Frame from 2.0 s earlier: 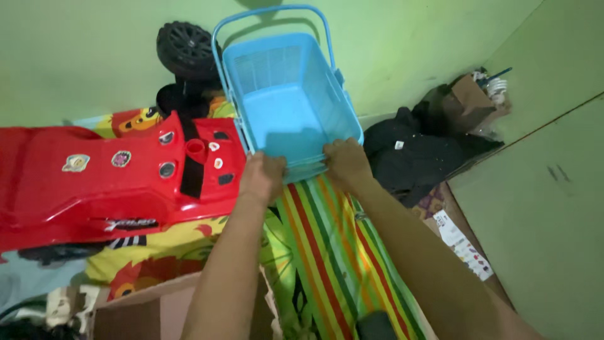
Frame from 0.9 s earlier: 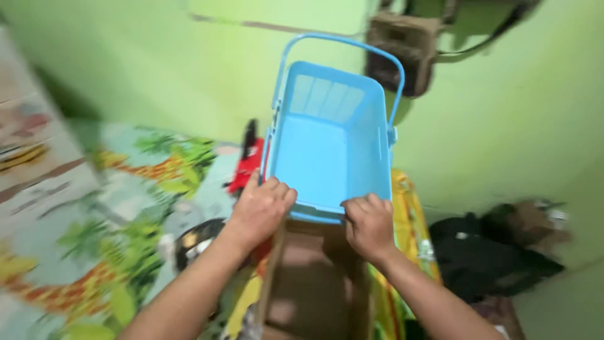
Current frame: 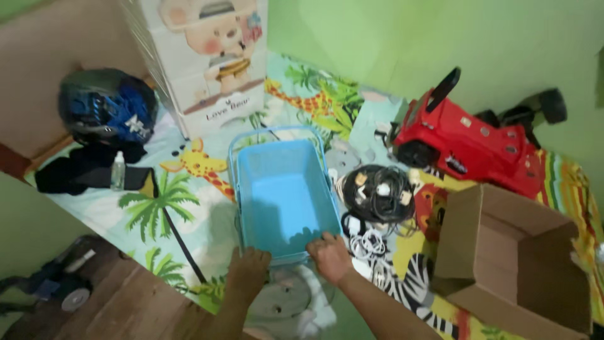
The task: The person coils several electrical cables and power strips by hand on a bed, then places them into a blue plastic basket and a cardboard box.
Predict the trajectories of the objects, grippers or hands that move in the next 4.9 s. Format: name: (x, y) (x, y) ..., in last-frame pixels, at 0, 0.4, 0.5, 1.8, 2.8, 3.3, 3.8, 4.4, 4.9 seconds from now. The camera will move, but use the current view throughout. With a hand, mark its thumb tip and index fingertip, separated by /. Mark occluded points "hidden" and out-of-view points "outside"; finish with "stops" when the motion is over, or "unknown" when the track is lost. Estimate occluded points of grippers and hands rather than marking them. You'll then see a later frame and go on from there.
blue plastic basket: (283, 198) (287, 206) (287, 206) (271, 227) (261, 235) stops
dark cable bundle with white plug: (379, 191) (379, 191) (379, 191) (379, 191) (379, 191) (384, 196) (389, 185) (289, 185) (281, 213)
left hand: (261, 265)/(264, 256) (266, 205)/(245, 169) (264, 202)/(244, 166) (299, 263)/(258, 275) (306, 270)/(271, 244) (388, 215)/(370, 192) (380, 199)/(374, 191) (282, 213)/(272, 194) (283, 229)/(271, 220)
right hand: (316, 256)/(314, 253) (319, 194)/(332, 165) (317, 191)/(332, 161) (325, 204)/(317, 181) (318, 225)/(318, 198) (393, 201)/(406, 179) (397, 191)/(408, 172) (300, 189)/(306, 160) (285, 220)/(289, 190)

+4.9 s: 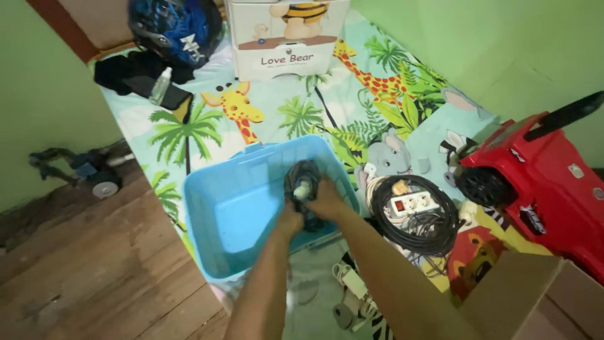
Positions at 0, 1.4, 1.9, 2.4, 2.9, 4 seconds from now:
dark cable bundle with white plug: (305, 193) (310, 212) stops
thick black coiled extension cable: (413, 213) (428, 216) (450, 210) (458, 181) (266, 200) (261, 215)
left hand: (300, 210)/(292, 195) (412, 212)/(387, 207) (433, 207)/(422, 196) (430, 188)/(425, 175) (238, 222)/(218, 215) (231, 238)/(220, 229)
right hand: (304, 202)/(321, 172) (458, 227)/(466, 233) (475, 233)/(476, 230) (495, 198)/(495, 193) (306, 193)/(315, 178) (297, 213)/(306, 199)

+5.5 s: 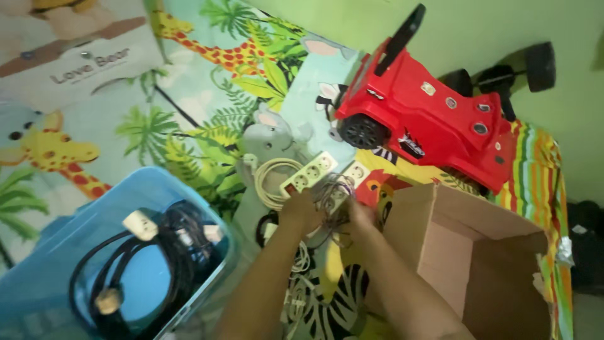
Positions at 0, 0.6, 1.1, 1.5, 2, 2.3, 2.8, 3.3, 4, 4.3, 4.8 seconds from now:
power strip wrapped in purple-grey cord: (338, 194) (344, 187) (288, 148) (63, 261) (116, 273) (130, 273) (113, 298) stops
white power strip with coiled white cord: (300, 178) (300, 178) (300, 178) (300, 178) (300, 178) (300, 178) (300, 178) (307, 180) (308, 157) (214, 142) (98, 285)
left hand: (324, 213)/(307, 201) (338, 197)/(324, 182) (269, 179)/(255, 146) (50, 299)/(27, 272) (100, 306)/(95, 299) (117, 305)/(105, 306) (157, 240)/(128, 216) (302, 195)/(273, 178) (296, 181)/(283, 173) (190, 206)/(161, 187) (97, 328)/(80, 328)
right hand: (350, 196)/(349, 208) (347, 184)/(343, 189) (289, 149)/(288, 142) (72, 254)/(82, 240) (118, 271)/(120, 270) (133, 272)/(132, 271) (210, 197)/(224, 188) (310, 185)/(305, 194) (306, 172)/(304, 172) (212, 182)/(212, 170) (105, 298)/(115, 298)

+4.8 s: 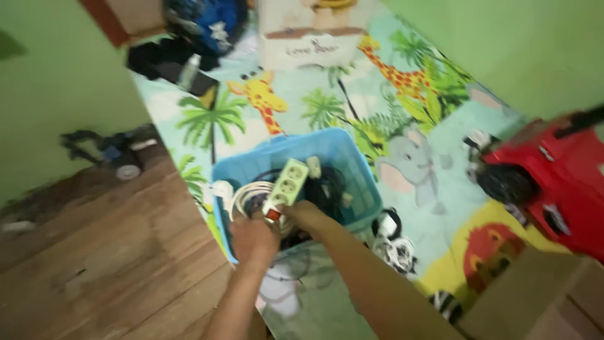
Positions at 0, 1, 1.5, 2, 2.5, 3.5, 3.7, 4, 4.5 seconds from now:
white power strip with coiled white cord: (276, 193) (295, 202) stops
white charger with black coiled cable: (387, 225) (393, 229) (415, 225) (520, 247) outside (548, 315) stops
left hand: (275, 218)/(261, 213) (394, 239)/(381, 227) (409, 215)/(405, 211) (514, 240)/(519, 239) outside (522, 241)/(519, 240) (445, 224)/(442, 226) (358, 260)/(347, 255) (383, 262)/(379, 252)
right hand: (276, 203)/(275, 209) (404, 234)/(414, 232) (421, 226)/(422, 223) (543, 256)/(536, 259) outside (585, 305)/(589, 317) outside (388, 270)/(383, 265) (395, 271)/(398, 261)

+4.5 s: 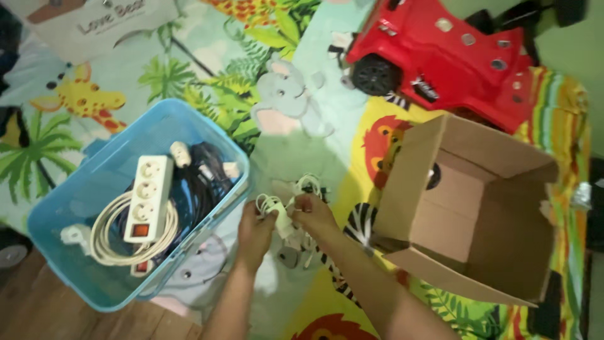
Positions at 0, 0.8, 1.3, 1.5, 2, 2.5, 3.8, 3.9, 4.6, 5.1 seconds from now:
white charger with white cable: (278, 217) (453, 174) (445, 170) (442, 182) stops
small white coiled cable: (308, 187) (308, 187) (308, 187) (308, 187) (308, 187) (310, 189) (482, 180) (478, 177) (464, 182) (464, 182)
left hand: (275, 210)/(269, 202) (454, 135)/(479, 155) (467, 134)/(459, 129) (470, 146)/(492, 161) (284, 189)/(287, 188) (303, 181)/(297, 182) (483, 133)/(473, 156) (485, 136)/(471, 153) (307, 136)/(308, 138) (286, 197)/(283, 193)
right hand: (290, 212)/(295, 199) (492, 168)/(472, 166) (503, 163)/(467, 154) (519, 161)/(494, 158) (324, 175)/(323, 170) (326, 187)/(329, 178) (531, 177)/(496, 177) (529, 176)/(494, 176) (367, 154)/(368, 140) (315, 189)/(318, 183)

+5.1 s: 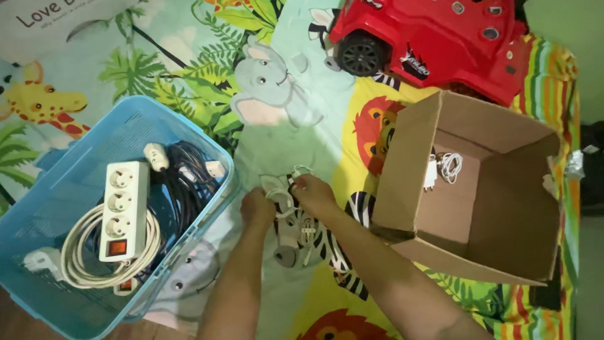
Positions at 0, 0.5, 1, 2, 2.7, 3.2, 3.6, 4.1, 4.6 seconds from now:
small white coiled cable: (279, 202) (341, 151) (466, 151) (405, 177) stops
small black coiled cable: (296, 189) (296, 189) (296, 189) hidden (295, 194) (357, 137) (518, 133) (475, 178) (494, 174)
left hand: (267, 198)/(263, 193) (327, 146)/(327, 143) (442, 111)/(443, 114) (345, 108)/(361, 115) (289, 200)/(278, 200) (343, 137)/(329, 134) (471, 79)/(496, 93) (455, 139)/(459, 164) (392, 105)/(440, 109)
right hand: (294, 188)/(297, 181) (348, 150)/(341, 139) (476, 146)/(466, 144) (460, 128)/(452, 128) (302, 197)/(307, 189) (370, 136)/(394, 114) (528, 131)/(508, 128) (508, 176)/(477, 179) (542, 150)/(513, 146)

